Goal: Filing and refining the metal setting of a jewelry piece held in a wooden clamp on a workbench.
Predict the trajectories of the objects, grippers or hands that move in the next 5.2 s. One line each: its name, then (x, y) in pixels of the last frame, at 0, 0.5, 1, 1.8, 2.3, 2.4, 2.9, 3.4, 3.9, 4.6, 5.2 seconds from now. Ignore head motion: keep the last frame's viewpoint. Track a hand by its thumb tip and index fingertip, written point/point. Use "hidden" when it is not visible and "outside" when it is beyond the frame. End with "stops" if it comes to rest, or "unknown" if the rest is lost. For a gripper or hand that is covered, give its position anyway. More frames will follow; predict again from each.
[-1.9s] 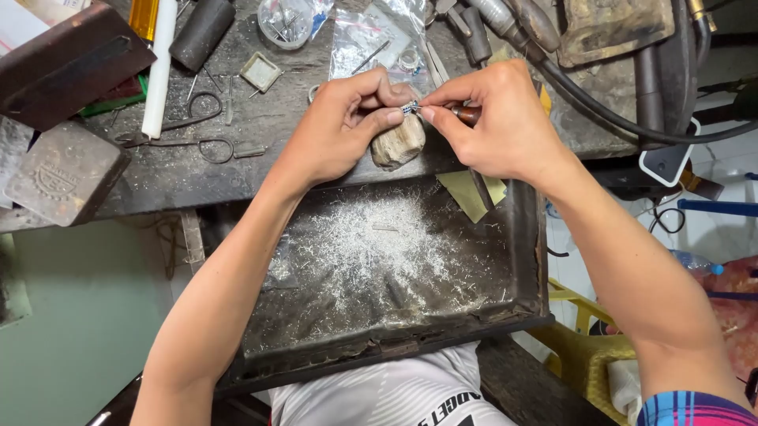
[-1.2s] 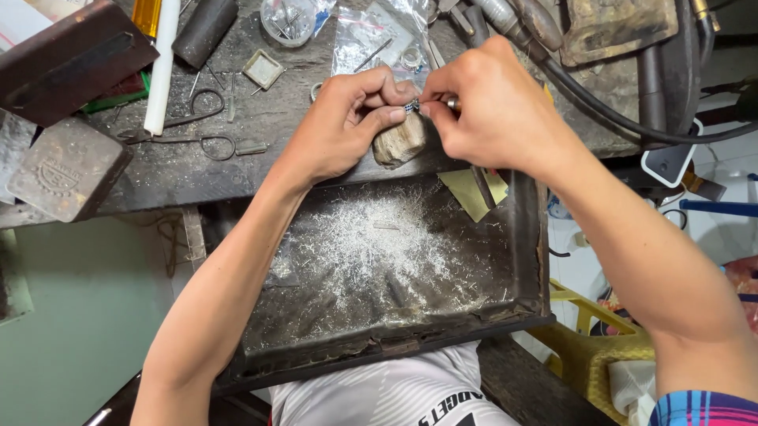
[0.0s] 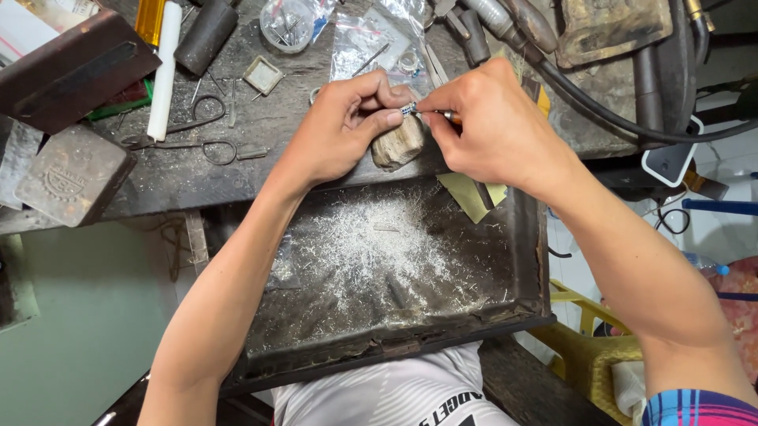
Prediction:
silver ring with blue stone: (407, 109) (408, 110) (407, 111) (406, 113) (408, 63) (411, 52) (407, 58) stops
silver ring with blue stone: (315, 95) (315, 95) (315, 95) (315, 95) (315, 95) (315, 95) (315, 95) (336, 113) (401, 108) (405, 111) (407, 113)
wooden-handled graver: (448, 115) (445, 113) (445, 114) (469, 179) (433, 253) (436, 250) (437, 246) (449, 244) (484, 136) (457, 125) (457, 127)
left hand: (400, 117)/(383, 120) (398, 117)/(383, 117) (398, 117)/(381, 118) (397, 118)/(404, 88) (387, 64)/(417, 42) (383, 49)/(427, 16) (368, 54)/(359, 39) (335, 112)/(332, 109) (397, 112)/(402, 100) (401, 109)/(414, 96) (402, 107)/(413, 99)
right hand: (433, 111)/(466, 135) (433, 110)/(461, 136) (432, 111)/(424, 124) (442, 172)/(429, 160) (413, 249)/(409, 237) (415, 246)/(411, 235) (419, 242)/(413, 229) (427, 232)/(415, 230) (456, 136)/(444, 108) (440, 130)/(419, 116) (438, 129)/(419, 118)

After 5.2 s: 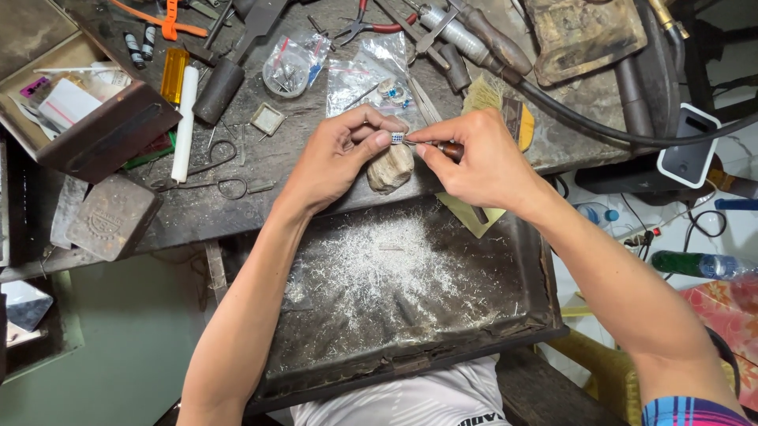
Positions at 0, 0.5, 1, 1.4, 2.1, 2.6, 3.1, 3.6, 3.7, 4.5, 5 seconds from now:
right hand: (425, 150)/(407, 141) (422, 144)/(407, 145) (420, 149)/(414, 160) (421, 149)/(413, 160) (422, 142)/(403, 133) (422, 142)/(406, 137) (421, 137)/(413, 142) (419, 148)/(413, 158) (420, 148)/(407, 155) (422, 141)/(405, 133) (421, 140)/(407, 145)

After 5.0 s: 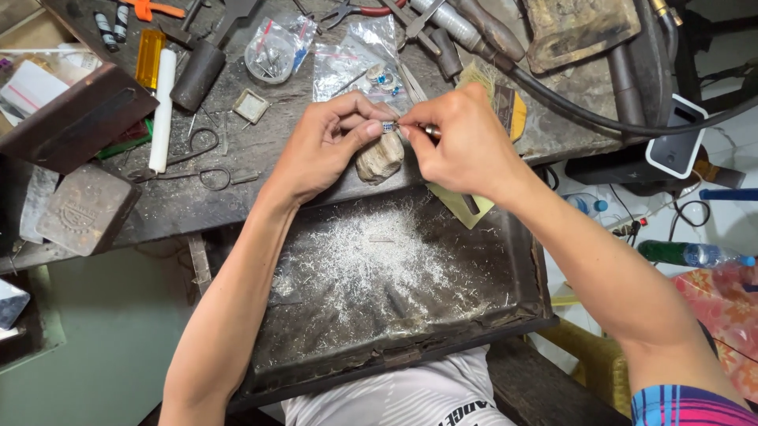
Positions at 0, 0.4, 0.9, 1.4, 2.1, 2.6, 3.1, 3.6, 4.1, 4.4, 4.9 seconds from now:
right hand: (411, 128)/(396, 133) (418, 129)/(433, 151) (409, 137)/(391, 133) (412, 136)/(391, 130) (410, 137)/(399, 147) (409, 131)/(400, 141) (416, 146)/(417, 162) (411, 136)/(405, 152) (410, 133)/(392, 125) (411, 132)/(393, 123) (407, 130)/(401, 149)

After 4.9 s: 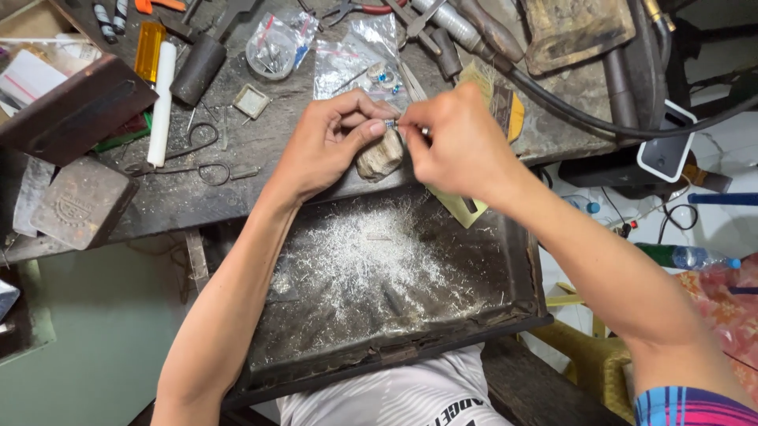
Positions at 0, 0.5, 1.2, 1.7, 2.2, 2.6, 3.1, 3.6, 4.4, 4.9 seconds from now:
wooden-handled graver: (424, 130) (424, 129) (433, 128) (433, 117) (426, 123) (426, 140) (429, 137) (430, 136) (422, 126) (430, 132)
right hand: (409, 129)/(402, 148) (415, 128)/(410, 153) (409, 127)/(393, 121) (407, 118)/(405, 127) (409, 125)/(404, 133) (410, 138)/(392, 135) (413, 136)/(393, 129) (411, 134)/(393, 130) (409, 126)/(395, 136) (410, 131)/(392, 125)

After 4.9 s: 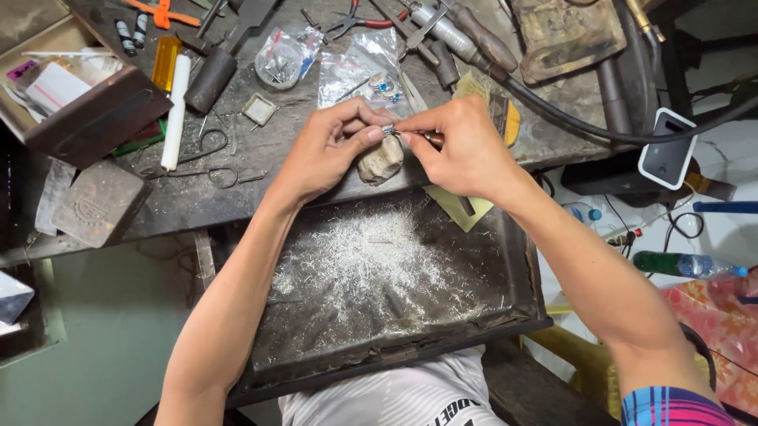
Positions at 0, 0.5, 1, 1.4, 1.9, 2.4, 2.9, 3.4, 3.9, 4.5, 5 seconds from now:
left hand: (383, 128)/(385, 120) (383, 130)/(384, 126) (381, 130)/(383, 126) (382, 131)/(384, 127) (382, 131)/(388, 125) (381, 129)/(387, 124) (381, 130)/(386, 126) (381, 130)/(384, 126) (383, 135)/(381, 136) (380, 134)/(383, 129) (377, 130)/(385, 125)
right hand: (409, 137)/(391, 131) (408, 136)/(391, 127) (410, 135)/(393, 129) (410, 137)/(395, 131) (411, 138)/(402, 155) (407, 135)/(405, 147) (409, 136)/(392, 130) (407, 133)/(392, 126) (405, 129)/(401, 145) (407, 135)/(401, 144) (409, 143)/(391, 135)

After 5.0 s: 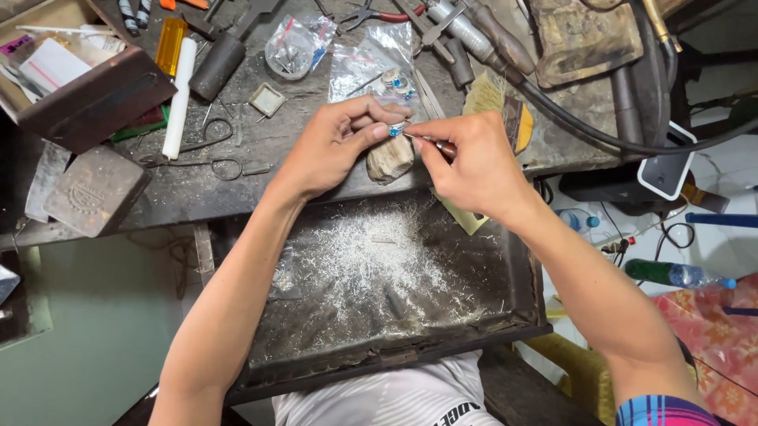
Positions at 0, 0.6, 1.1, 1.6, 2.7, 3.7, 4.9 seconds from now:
left hand: (391, 127)/(399, 122) (389, 132)/(398, 124) (389, 132)/(398, 125) (390, 132)/(396, 127) (390, 129)/(396, 129) (390, 131)/(383, 134) (389, 131)/(390, 128)
right hand: (423, 142)/(405, 132) (423, 139)/(406, 131) (421, 138)/(406, 129) (423, 138)/(404, 129) (420, 140)/(418, 153) (422, 136)/(435, 159) (419, 137)/(422, 151)

